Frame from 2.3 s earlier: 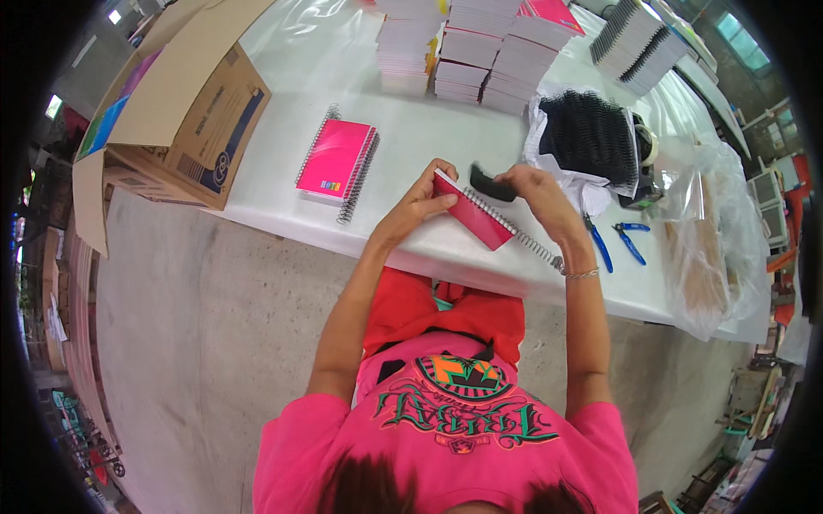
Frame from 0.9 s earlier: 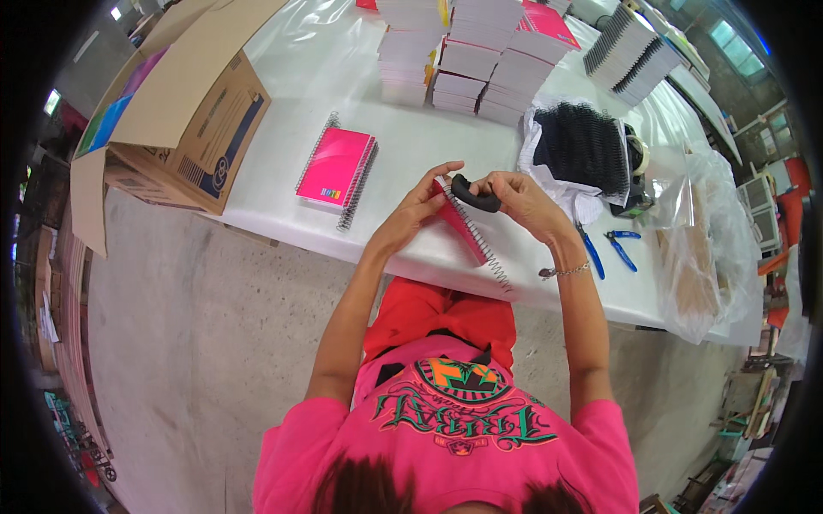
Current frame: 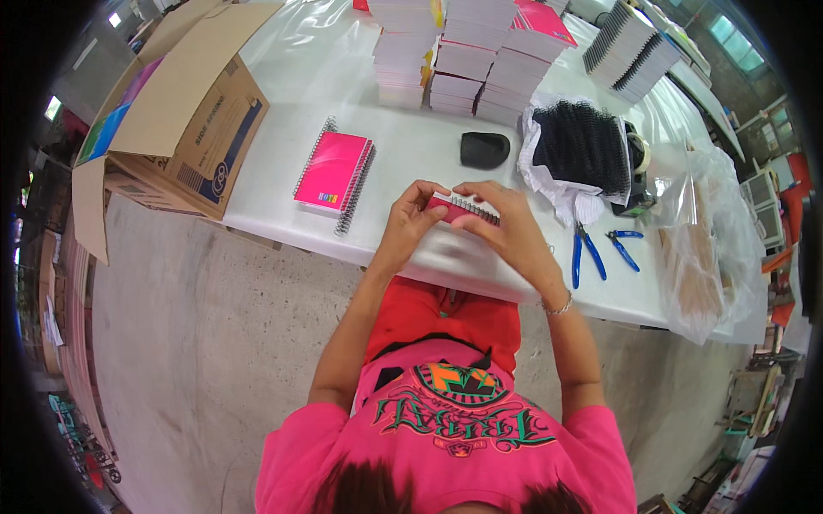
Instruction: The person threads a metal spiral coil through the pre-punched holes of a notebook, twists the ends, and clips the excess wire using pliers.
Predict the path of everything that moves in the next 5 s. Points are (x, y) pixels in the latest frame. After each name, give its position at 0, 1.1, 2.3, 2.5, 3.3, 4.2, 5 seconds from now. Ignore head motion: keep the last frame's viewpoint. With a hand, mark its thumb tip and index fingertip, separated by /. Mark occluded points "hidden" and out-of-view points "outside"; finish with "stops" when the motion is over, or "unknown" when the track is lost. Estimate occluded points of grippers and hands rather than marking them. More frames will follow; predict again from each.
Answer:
pink notebook: (463, 212) (467, 241) (468, 247) (469, 245) (469, 226) (479, 230) (466, 223)
large blue-handled pliers: (585, 251) (585, 251) (585, 251) (585, 251) (584, 248) (454, 256) (454, 266)
metal spiral coil: (476, 209) (493, 223) (477, 217) (493, 225) (481, 214) (486, 220) (478, 210)
left hand: (445, 210)/(446, 192) (458, 228)/(454, 217) (459, 227)/(457, 217) (460, 229)/(458, 216) (433, 215)/(428, 199) (439, 231)/(447, 216) (433, 238)/(442, 212)
right hand: (458, 219)/(465, 189) (480, 218)/(477, 211) (472, 226)/(477, 213) (473, 225)/(477, 207) (573, 254)/(597, 239) (441, 280)/(467, 241) (440, 289)/(464, 251)

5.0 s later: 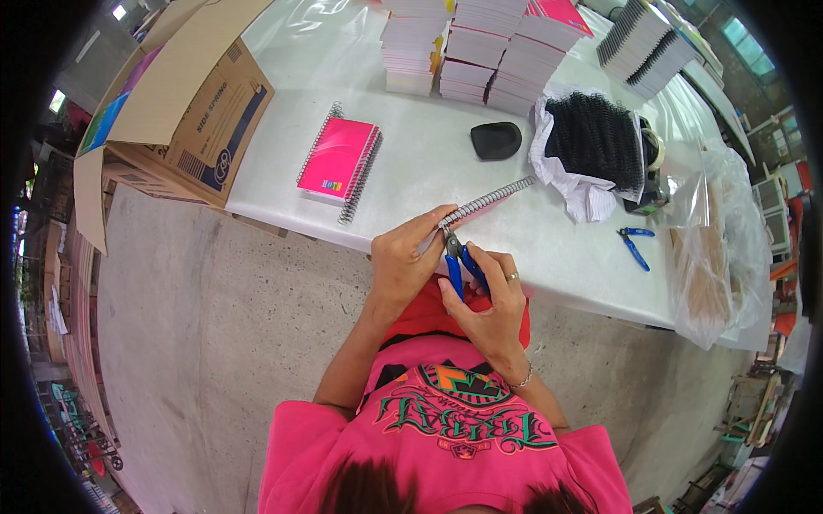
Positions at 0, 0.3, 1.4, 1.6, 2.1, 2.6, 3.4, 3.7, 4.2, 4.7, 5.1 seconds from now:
pink notebook: (473, 215) (471, 216) (334, 128) (328, 134) (348, 167) (341, 153) (350, 150) (348, 152) (339, 151) stops
large blue-handled pliers: (460, 260) (458, 262) (595, 239) (594, 239) (596, 238) (596, 248) stops
metal spiral coil: (486, 202) (484, 203) (323, 96) (343, 118) (362, 176) (355, 179) (361, 177) (359, 177) (361, 173) stops
left hand: (439, 230)/(449, 202) (433, 232)/(447, 204) (289, 124)/(281, 106) (305, 92)/(316, 73) (373, 122)/(393, 123) (342, 175)/(339, 138) (319, 204)/(351, 131) (316, 202)/(356, 127) (384, 166)/(418, 149) (446, 184)/(459, 174) (448, 197)/(486, 169)
right hand: (445, 283)/(471, 244) (445, 285)/(469, 247) (587, 244)/(606, 231) (587, 243)/(605, 228) (581, 227)/(595, 211) (400, 145)/(402, 121) (370, 130)/(372, 120) (395, 118)/(405, 104) (657, 140)/(662, 92) (688, 286)/(736, 169) (371, 247)/(321, 197)

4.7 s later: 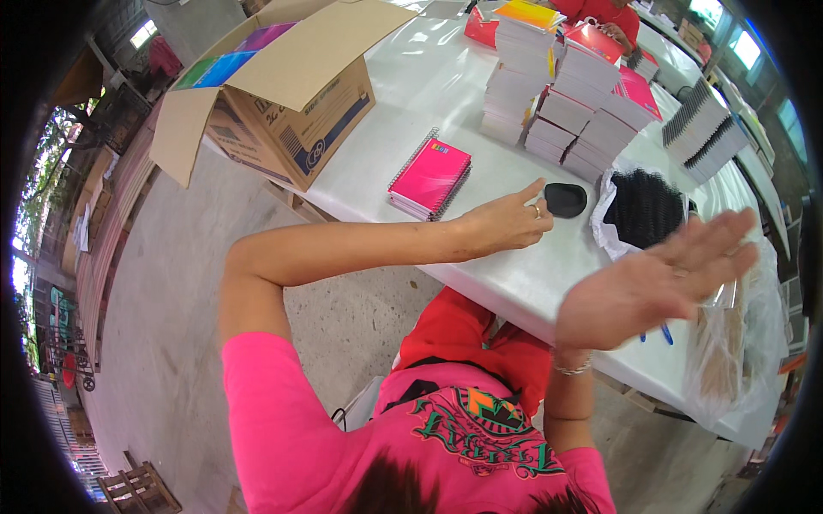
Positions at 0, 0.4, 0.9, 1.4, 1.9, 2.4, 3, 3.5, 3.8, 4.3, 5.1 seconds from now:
pink notebook: (638, 93) (638, 93) (638, 93) (638, 93) (638, 93) (638, 93) (560, 195) (538, 263) (536, 266) (534, 266) (527, 258)
left hand: (519, 227)/(531, 221) (518, 239)/(555, 222) (522, 239)/(556, 211) (530, 254)/(553, 236) (419, 197)/(423, 187) (399, 191)/(397, 176) (536, 211)/(524, 176) (517, 261)/(527, 244) (550, 297)/(530, 260) (560, 285)/(538, 260) (551, 276)/(536, 256)
right hand: (703, 305)/(749, 237) (455, 260)/(432, 203) (498, 250)/(488, 196) (541, 242)/(553, 199) (678, 247)/(677, 236) (654, 99)/(647, 112) (569, 235)/(567, 227) (669, 240)/(678, 235) (670, 224)/(676, 225) (676, 204)/(679, 207) (585, 274)/(583, 260)

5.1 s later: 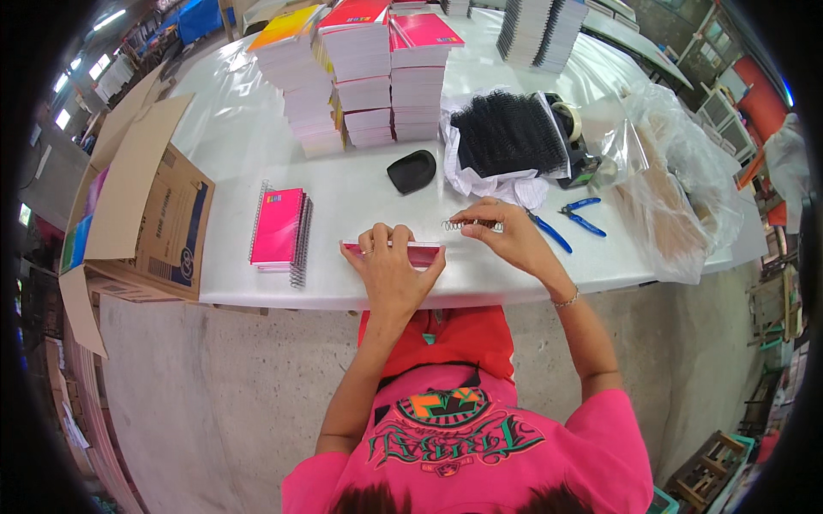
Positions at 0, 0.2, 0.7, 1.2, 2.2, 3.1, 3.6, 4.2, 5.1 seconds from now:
black rubber pad: (411, 171) (411, 171) (411, 171) (411, 171) (411, 171) (421, 201) (453, 252) (445, 229) (431, 232)
metal spiral coil: (473, 225) (477, 236) (475, 245) (473, 245) (473, 237) (467, 268) (472, 278) (460, 272) (438, 262)
left hand: (436, 251)/(408, 243) (436, 255)/(411, 244) (439, 251)/(411, 241) (437, 251)/(410, 237) (406, 243)/(369, 222) (409, 261)/(369, 229) (412, 264)/(373, 228) (416, 262)/(366, 209) (412, 263)/(372, 210)
right hand: (463, 233)/(454, 220) (460, 243)/(452, 230) (455, 247)/(444, 237) (453, 249)/(455, 240) (433, 242)/(437, 235) (432, 231)/(439, 217) (476, 248)/(478, 239) (460, 250)/(471, 240) (461, 247)/(467, 237)

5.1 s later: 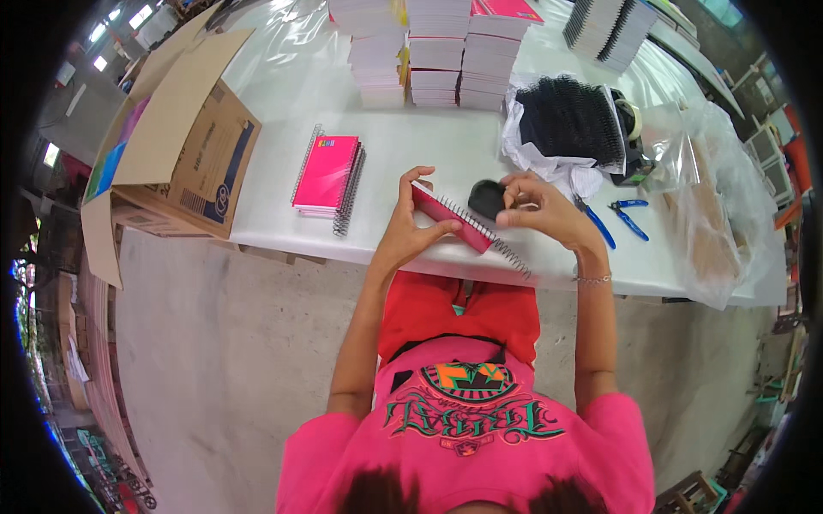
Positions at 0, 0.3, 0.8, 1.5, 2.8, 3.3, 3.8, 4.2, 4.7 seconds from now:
pink notebook: (451, 218) (451, 222) (455, 223) (456, 223) (463, 215) (468, 217) stops
black rubber pad: (487, 199) (483, 192) (481, 179) (458, 195) (470, 185) stops
large blue-handled pliers: (593, 221) (593, 221) (593, 221) (593, 221) (531, 230) (437, 252) (440, 255) (441, 257) (455, 275)
metal spiral coil: (485, 233) (482, 232) (481, 228) (470, 225) (472, 203) stops
left hand: (459, 229)/(425, 170) (460, 229)/(430, 172) (460, 228)/(432, 173) (435, 208)/(437, 178) (433, 210)/(430, 198) (425, 225)/(432, 203) (425, 230)/(432, 207) stops
right hand: (515, 220)/(521, 212) (489, 212)/(505, 206) (488, 198)/(504, 194) (476, 203)/(483, 198) (511, 246)/(542, 211) (437, 275)/(457, 234) (439, 281)/(458, 243) (442, 282)/(459, 245) (468, 266)/(450, 264)

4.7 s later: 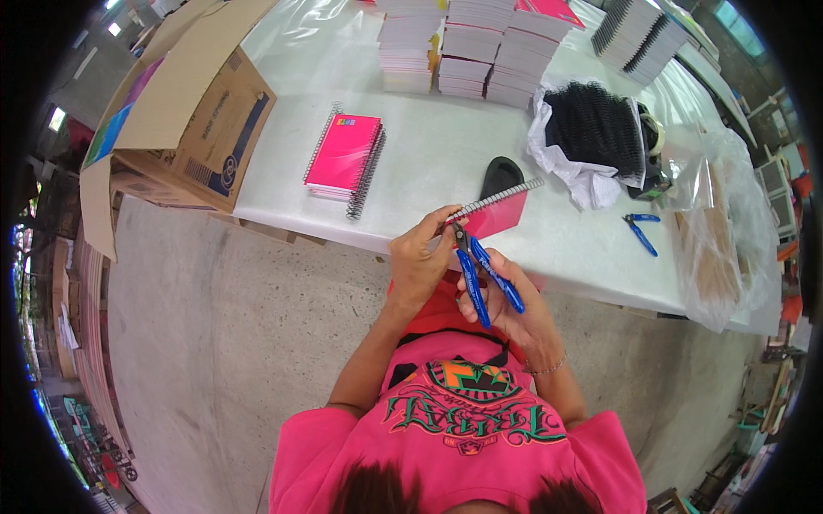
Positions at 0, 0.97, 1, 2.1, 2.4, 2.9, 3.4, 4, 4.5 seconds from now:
pink notebook: (492, 215) (343, 145) (344, 145) (352, 136) stops
pink notebook: (549, 10) (549, 10) (549, 10) (549, 10) (549, 10) (549, 10) (549, 10) (589, 10) (541, 166)
large blue-handled pliers: (480, 271) (596, 221) stops
metal spiral coil: (494, 199) (315, 130) (316, 131) (329, 120) (331, 121) stops
left hand: (450, 224)/(456, 203) (310, 154)/(301, 153) (310, 155)/(301, 155) (376, 166)/(341, 112) (378, 167)/(342, 113) (381, 174)/(340, 120) (373, 171)/(341, 115) (420, 150)/(398, 108) (500, 184)/(497, 163)
right hand: (490, 263)/(470, 259) (590, 225)/(604, 207) (589, 225)/(604, 207) (589, 226)/(604, 208) (589, 225)/(604, 208) (587, 225)/(603, 207) (596, 183)/(606, 167) (582, 23)/(590, 27) (524, 188)/(531, 166)

